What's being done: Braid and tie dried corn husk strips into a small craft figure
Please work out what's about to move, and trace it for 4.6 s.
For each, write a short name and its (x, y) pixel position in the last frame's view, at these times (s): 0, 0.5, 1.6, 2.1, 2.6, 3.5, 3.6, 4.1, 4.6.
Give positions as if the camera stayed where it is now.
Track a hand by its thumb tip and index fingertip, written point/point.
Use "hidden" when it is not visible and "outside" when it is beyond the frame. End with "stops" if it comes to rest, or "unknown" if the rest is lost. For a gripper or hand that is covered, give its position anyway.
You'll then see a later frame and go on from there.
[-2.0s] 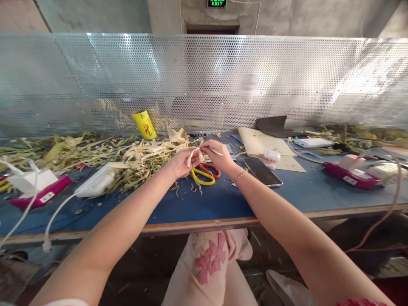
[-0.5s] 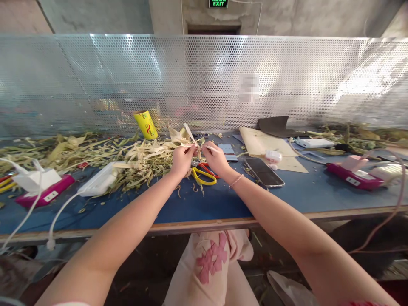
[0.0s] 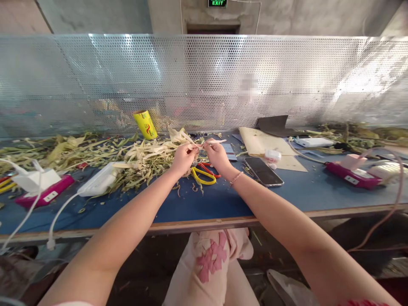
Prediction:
left hand: (200, 149)/(203, 150) (198, 144)/(198, 150) (198, 145)/(195, 154) (191, 140)/(190, 148) (197, 144)/(196, 151) (201, 152)/(201, 153) (201, 153)/(201, 153) (196, 146)/(195, 149) (200, 148)/(197, 151)
right hand: (205, 143)/(205, 150) (202, 146)/(204, 154) (205, 141)/(204, 148) (203, 144)/(204, 149) (206, 139)/(209, 144) (208, 139)/(212, 145) (208, 139)/(212, 145) (204, 144)/(208, 149) (202, 148)/(204, 154)

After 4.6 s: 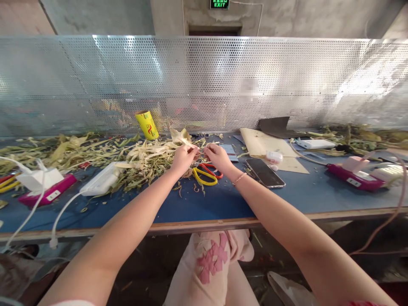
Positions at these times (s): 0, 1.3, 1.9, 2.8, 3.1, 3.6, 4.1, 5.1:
left hand: (201, 148)/(199, 151) (199, 144)/(196, 148) (199, 141)/(194, 148) (203, 148)/(203, 151) (208, 154)/(206, 155) (201, 148)/(199, 152) (200, 151)/(198, 151) (202, 152)/(200, 156)
right hand: (204, 149)/(206, 155) (202, 142)/(205, 148) (204, 142)/(208, 148) (202, 148)/(206, 153) (204, 147)/(206, 152) (216, 146)/(213, 137) (196, 162)/(193, 164) (201, 148)/(204, 156)

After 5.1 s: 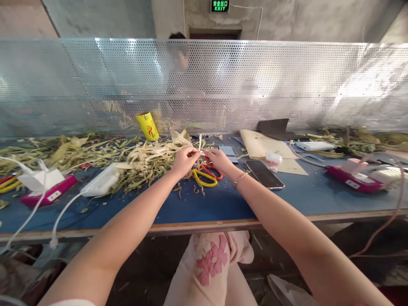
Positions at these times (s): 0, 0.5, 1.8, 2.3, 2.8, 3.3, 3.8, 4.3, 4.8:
left hand: (201, 153)/(200, 157) (201, 153)/(199, 158) (207, 160)/(203, 166) (204, 154)/(200, 155) (197, 154)/(198, 151) (197, 152)/(197, 152) stops
right hand: (201, 150)/(204, 158) (203, 149)/(203, 151) (202, 147)/(203, 150) (200, 153)/(202, 156) (199, 155)/(205, 155) (203, 152)/(204, 152) (199, 157)/(203, 157) (206, 147)/(208, 149) (199, 157)/(203, 155)

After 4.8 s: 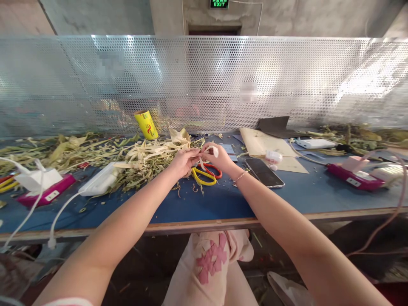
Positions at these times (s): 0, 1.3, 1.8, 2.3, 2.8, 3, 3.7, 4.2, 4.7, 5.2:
left hand: (199, 151)/(199, 151) (202, 152)/(200, 152) (202, 150)/(198, 152) (204, 153)/(200, 155) (208, 155)/(201, 158) (207, 154)/(198, 154) (210, 158)/(206, 156) (206, 149)/(207, 151) unknown
right hand: (198, 155)/(203, 153) (206, 145)/(205, 148) (206, 143)/(203, 148) (212, 140)/(209, 146) (208, 142)/(208, 149) (210, 141)/(210, 149) (210, 145)/(208, 151) (204, 149)/(200, 153) (201, 149)/(201, 155) (200, 155)/(201, 155)

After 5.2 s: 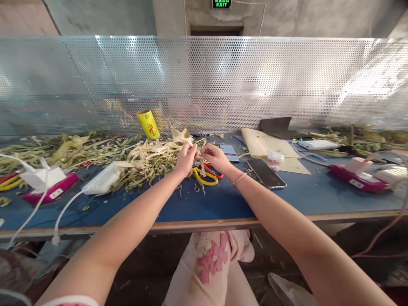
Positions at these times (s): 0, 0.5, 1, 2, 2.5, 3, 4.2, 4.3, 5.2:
pale corn husk strip braid: (200, 153) (200, 150) (199, 150) (202, 149) stops
left hand: (197, 144)/(195, 152) (197, 147)/(196, 152) (197, 146)/(196, 148) (198, 146)/(198, 150) (204, 150)/(202, 154) (200, 151)/(199, 153) (198, 147)/(196, 150) unknown
right hand: (202, 155)/(202, 155) (204, 152)/(205, 150) (204, 148)/(203, 155) (205, 146)/(206, 150) (210, 142)/(210, 146) (210, 145)/(210, 149) (208, 144)/(209, 147) stops

